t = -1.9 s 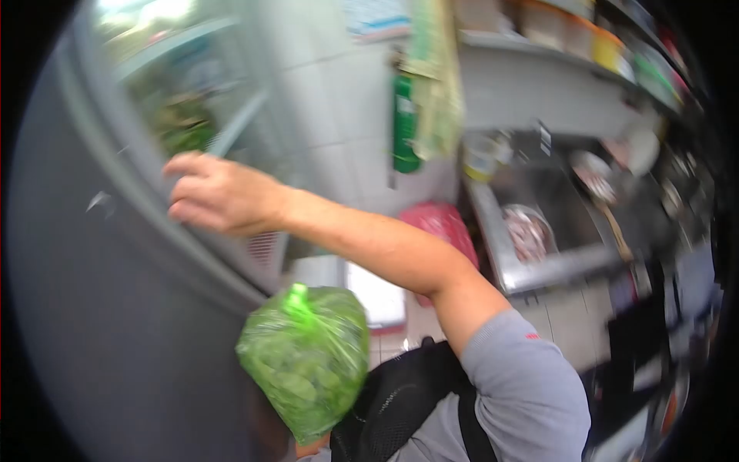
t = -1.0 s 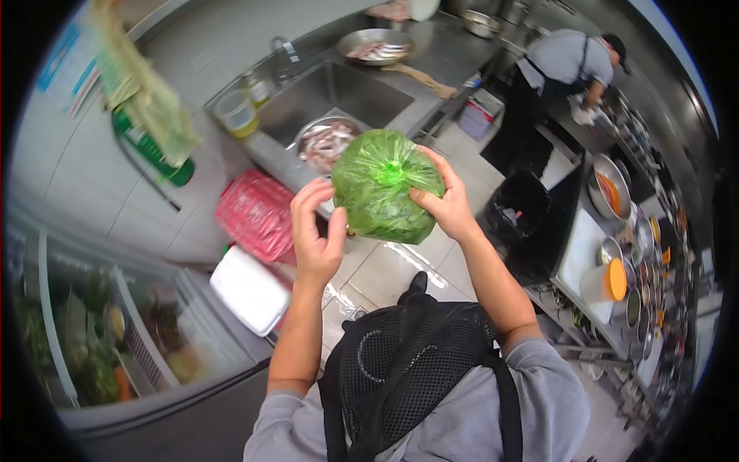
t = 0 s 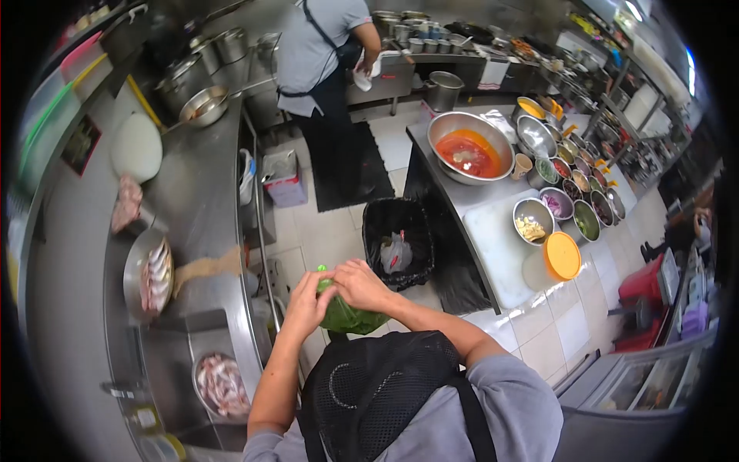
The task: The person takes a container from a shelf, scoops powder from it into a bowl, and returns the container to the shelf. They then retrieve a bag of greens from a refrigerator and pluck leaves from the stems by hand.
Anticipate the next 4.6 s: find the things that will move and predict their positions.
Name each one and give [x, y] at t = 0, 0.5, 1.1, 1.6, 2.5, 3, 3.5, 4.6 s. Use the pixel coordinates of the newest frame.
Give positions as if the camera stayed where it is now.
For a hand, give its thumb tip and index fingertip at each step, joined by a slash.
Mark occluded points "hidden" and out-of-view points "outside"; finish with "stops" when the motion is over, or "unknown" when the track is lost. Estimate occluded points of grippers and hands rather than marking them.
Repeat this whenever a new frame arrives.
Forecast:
green plastic bag of leafy greens: [349, 307] [333, 210] [325, 122] [353, 76] [453, 74] [502, 98] [555, 96] [588, 133]
left hand: [333, 281]/[329, 267] [315, 172]/[317, 148] [322, 97]/[325, 100] [344, 57]/[346, 54] [447, 41]/[458, 37] [494, 60]/[498, 62] [527, 74]/[533, 72] [519, 114]/[522, 121]
right hand: [334, 285]/[336, 280] [329, 195]/[330, 191] [327, 83]/[330, 88] [361, 50]/[360, 55] [449, 58]/[453, 59] [508, 72]/[509, 80] [564, 77]/[567, 80] [547, 72]/[548, 74]

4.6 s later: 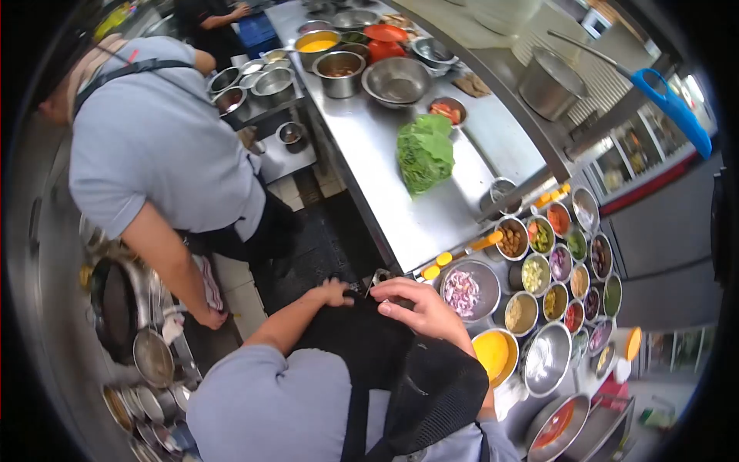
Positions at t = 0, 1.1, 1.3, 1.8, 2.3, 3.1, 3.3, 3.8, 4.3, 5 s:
green plastic bag of leafy greens: [424, 154] [424, 154] [424, 154] [424, 154] [424, 154] [424, 154] [424, 154] [424, 154] [424, 154] [414, 132]
left hand: [353, 302]/[347, 283] [283, 176]/[276, 188] [268, 177]/[267, 184] [218, 187]/[223, 192] [184, 239]/[183, 237] [200, 253]/[208, 262] [225, 261]/[234, 270] [242, 257]/[250, 262] [302, 154]/[313, 157] [415, 61]/[417, 61]
right hand: [382, 313]/[372, 298] [293, 91]/[290, 95] [269, 85]/[266, 91] [213, 100]/[214, 105] [180, 162]/[183, 167] [146, 285]/[137, 293] [158, 304]/[149, 313] [181, 322]/[173, 325] [240, 261]/[250, 273] [442, 160]/[444, 161]

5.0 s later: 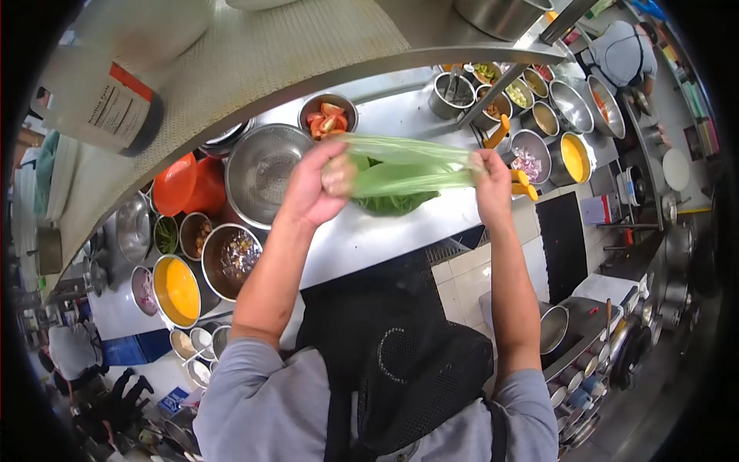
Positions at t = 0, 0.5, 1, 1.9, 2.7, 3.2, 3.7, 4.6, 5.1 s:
green plastic bag of leafy greens: [398, 176] [415, 206] [415, 207] [407, 188] stops
leafy green sprig: hidden hidden hidden [435, 176] [420, 152] [395, 145] [396, 145] [402, 145] [383, 129]
left hand: [327, 144]/[333, 141] [351, 193]/[364, 190] [370, 182]/[372, 175] [421, 206]/[434, 182] [402, 158]/[398, 149] [380, 149]/[374, 148] [374, 153]/[374, 143] [394, 146]/[387, 140] [382, 140]/[379, 140]
right hand: [471, 157]/[468, 155] [493, 178]/[486, 166] [410, 181]/[402, 169] [442, 165]/[416, 141] [421, 152]/[412, 138] [410, 154]/[401, 148] [402, 156]/[397, 147] [414, 143]/[409, 145] [427, 133]/[416, 131]

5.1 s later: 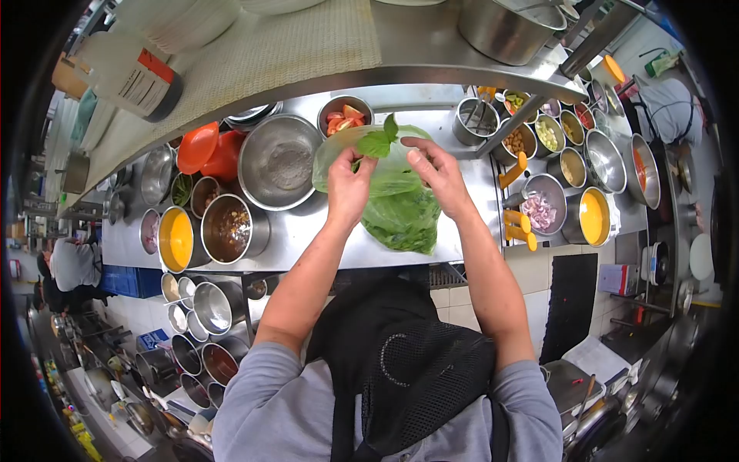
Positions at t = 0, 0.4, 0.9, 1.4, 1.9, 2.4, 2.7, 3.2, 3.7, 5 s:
green plastic bag of leafy greens: [393, 199] [393, 199] [393, 199] [393, 199] [393, 199] [393, 199] [393, 199] [377, 203] [388, 205] [379, 217]
leafy green sprig: [376, 141] [387, 152] [384, 156] [378, 167] [376, 174] [369, 192] [336, 185] [382, 193] hidden hidden
left hand: [372, 151]/[372, 151] [370, 157]/[366, 154] [368, 160]/[363, 159] [360, 167]/[354, 161] [363, 173]/[361, 169] [355, 189]/[350, 183] [327, 184]/[323, 184] [388, 196]/[393, 193] [381, 186]/[366, 156] [375, 181]/[377, 173]
right hand: [410, 152]/[406, 148] [390, 164]/[391, 165] [392, 164]/[390, 165] [423, 154]/[420, 144] [387, 184]/[391, 177] [390, 195]/[391, 189] [408, 173]/[410, 172] [395, 222]/[395, 221] [399, 186]/[398, 189] [413, 162]/[407, 172]

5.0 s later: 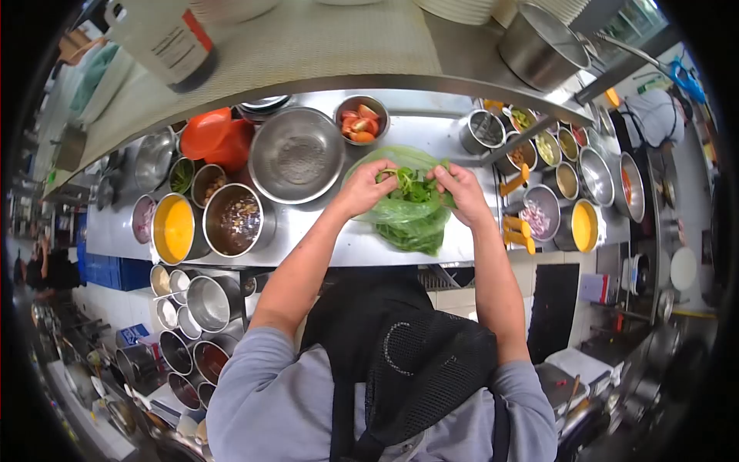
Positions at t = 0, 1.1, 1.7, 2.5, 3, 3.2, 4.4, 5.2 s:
handful of plucked green leaves: [442, 185] [468, 203] [475, 194] [490, 187] [452, 199] [455, 193] [454, 174] hidden
left hand: [400, 181]/[400, 173] [411, 189]/[422, 178] [414, 198]/[418, 191] [404, 194]/[405, 188] [405, 180]/[411, 173] [400, 178]/[406, 171] [396, 183]/[399, 179] [395, 148]/[405, 153]
right hand: [438, 166]/[429, 174] [463, 182]/[456, 190] [451, 208]/[447, 195] [500, 177]/[490, 177] [441, 190]/[446, 183] [443, 188]/[445, 183] [459, 163]/[456, 164] [440, 196]/[434, 185]

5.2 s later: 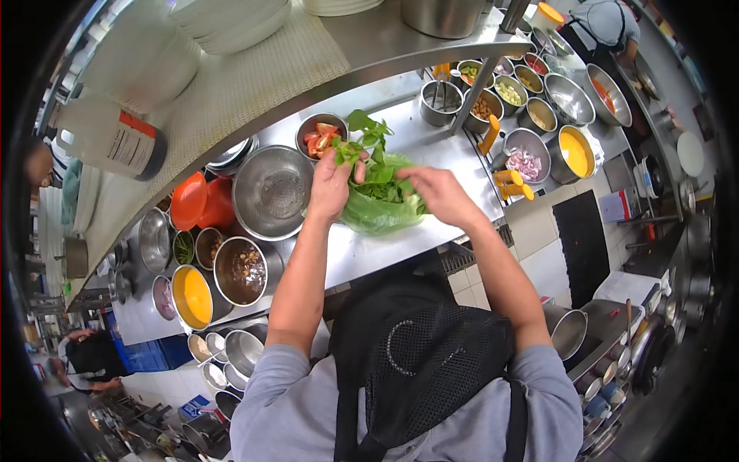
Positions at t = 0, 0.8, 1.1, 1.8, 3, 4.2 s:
left hand: [350, 154]/[361, 154] [364, 159]/[376, 159] [374, 150]/[381, 161] [371, 155]/[380, 159] [404, 168]/[403, 156] [382, 165]/[388, 153]
right hand: [411, 180]/[401, 172] [445, 125]/[447, 130] [400, 161]/[403, 150] [421, 144]/[424, 140] [424, 145]/[420, 152] [408, 170]/[410, 159]

